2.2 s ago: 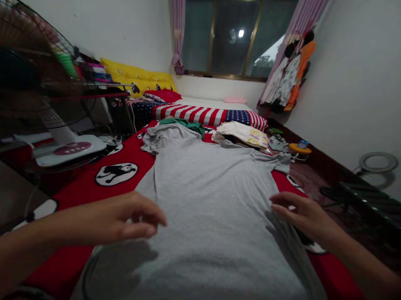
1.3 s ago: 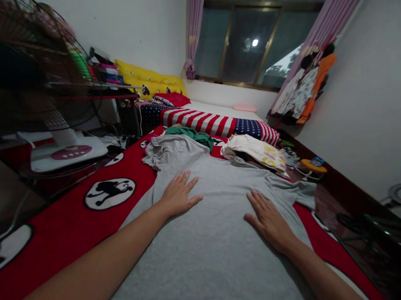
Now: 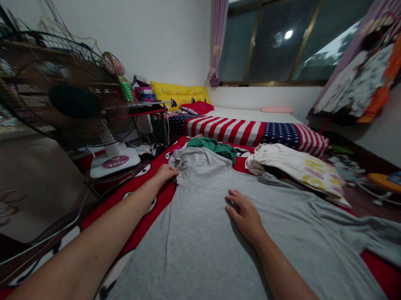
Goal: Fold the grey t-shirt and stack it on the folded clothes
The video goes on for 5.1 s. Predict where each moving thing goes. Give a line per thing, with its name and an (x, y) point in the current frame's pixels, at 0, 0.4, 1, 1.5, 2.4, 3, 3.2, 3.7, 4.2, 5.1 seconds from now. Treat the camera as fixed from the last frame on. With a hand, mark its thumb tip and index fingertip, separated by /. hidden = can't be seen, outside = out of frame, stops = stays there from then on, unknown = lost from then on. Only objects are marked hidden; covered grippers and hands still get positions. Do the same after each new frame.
grey t-shirt: (238, 229) (238, 229) (237, 230) (253, 244) (243, 260) (272, 298) (262, 271) (261, 246) (260, 239) (256, 234)
right hand: (228, 207)/(225, 199) (228, 207)/(225, 199) (229, 207)/(225, 199) (252, 192)/(249, 186) (236, 201)/(234, 196) (253, 167)/(251, 168) (257, 192)/(255, 188) (268, 196)/(267, 184) (274, 190)/(268, 183) (238, 169)/(241, 162)

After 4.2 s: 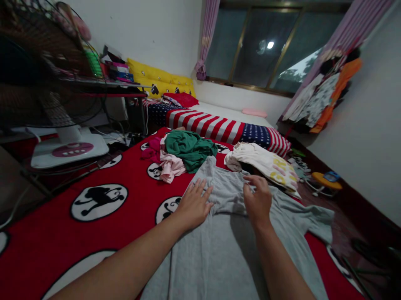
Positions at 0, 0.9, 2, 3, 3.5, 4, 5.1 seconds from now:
grey t-shirt: (232, 229) (229, 224) (235, 229) (236, 247) (236, 252) (239, 250) (236, 239)
left hand: (213, 203)/(212, 187) (214, 203)/(212, 187) (213, 203)/(211, 185) (207, 197)/(215, 192) (215, 208)/(218, 207) (220, 204)/(224, 202) (210, 203)/(211, 188)
right hand: (248, 184)/(243, 178) (217, 164)/(221, 157) (217, 178)/(219, 167) (213, 232)/(203, 234) (202, 291)/(193, 283) outside (238, 185)/(238, 176)

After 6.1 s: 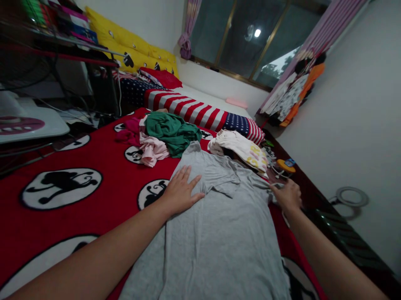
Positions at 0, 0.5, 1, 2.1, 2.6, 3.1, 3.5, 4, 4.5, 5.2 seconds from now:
grey t-shirt: hidden hidden (201, 220) (195, 232) (187, 222) (194, 216) (198, 209) stops
left hand: (203, 194)/(200, 176) (203, 193)/(200, 176) (197, 184)/(198, 174) (196, 172)/(192, 157) (197, 161)/(196, 159) (201, 159)/(192, 155) (196, 165)/(193, 156) (196, 165)/(193, 157) (194, 163)/(194, 156) (194, 164)/(196, 167)

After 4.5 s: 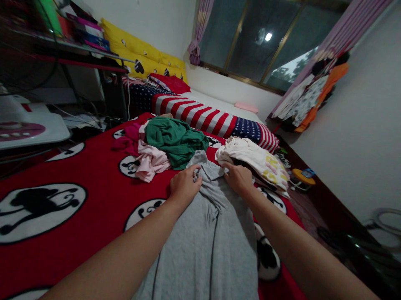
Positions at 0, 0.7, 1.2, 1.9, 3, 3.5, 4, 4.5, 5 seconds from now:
grey t-shirt: (207, 229) (205, 230) (208, 233) (204, 247) (204, 247) (198, 257) (200, 259) (197, 270) (203, 280)
left hand: (200, 177)/(201, 168) (200, 179)/(201, 182) (202, 184)/(211, 180) (212, 187)/(204, 169) outside (154, 263)/(152, 252) (149, 261)/(141, 264) (135, 253)/(124, 256) outside

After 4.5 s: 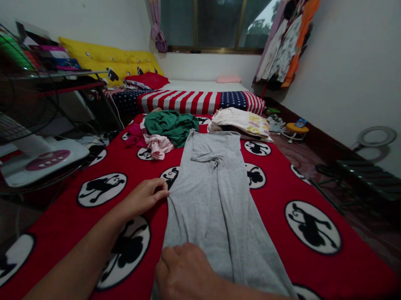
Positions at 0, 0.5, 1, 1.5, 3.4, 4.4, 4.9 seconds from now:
grey t-shirt: (213, 200) (216, 198) (216, 197) (216, 197) (213, 160) (213, 203) (212, 205)
left hand: (170, 192)/(164, 195) (178, 216)/(176, 213) (202, 235)/(213, 227) (223, 219)/(232, 228) (190, 151)/(193, 155) (177, 189)/(169, 174) (186, 170)/(183, 168)
right hand: (152, 288)/(161, 280) (150, 297)/(159, 288) (268, 241)/(260, 245) (276, 262)/(270, 267) (235, 153)/(234, 153) (257, 184)/(253, 178) (239, 170)/(240, 168)

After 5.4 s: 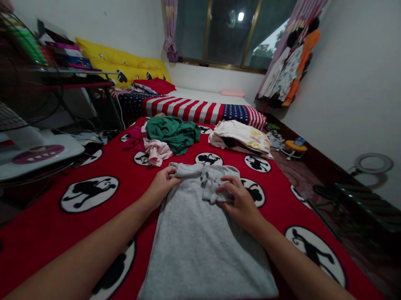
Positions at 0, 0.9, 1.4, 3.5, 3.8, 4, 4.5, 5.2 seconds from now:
grey t-shirt: (206, 223) (206, 221) (206, 221) hidden (244, 134) stops
left hand: (185, 181)/(181, 173) (177, 174)/(176, 157) (203, 201)/(204, 180) (178, 175)/(178, 171) (178, 176)/(180, 174) (178, 177)/(181, 176) (177, 178)/(181, 177) (170, 137)/(165, 127)
right hand: (222, 200)/(218, 192) (236, 173)/(236, 164) (225, 175)/(230, 165) unknown

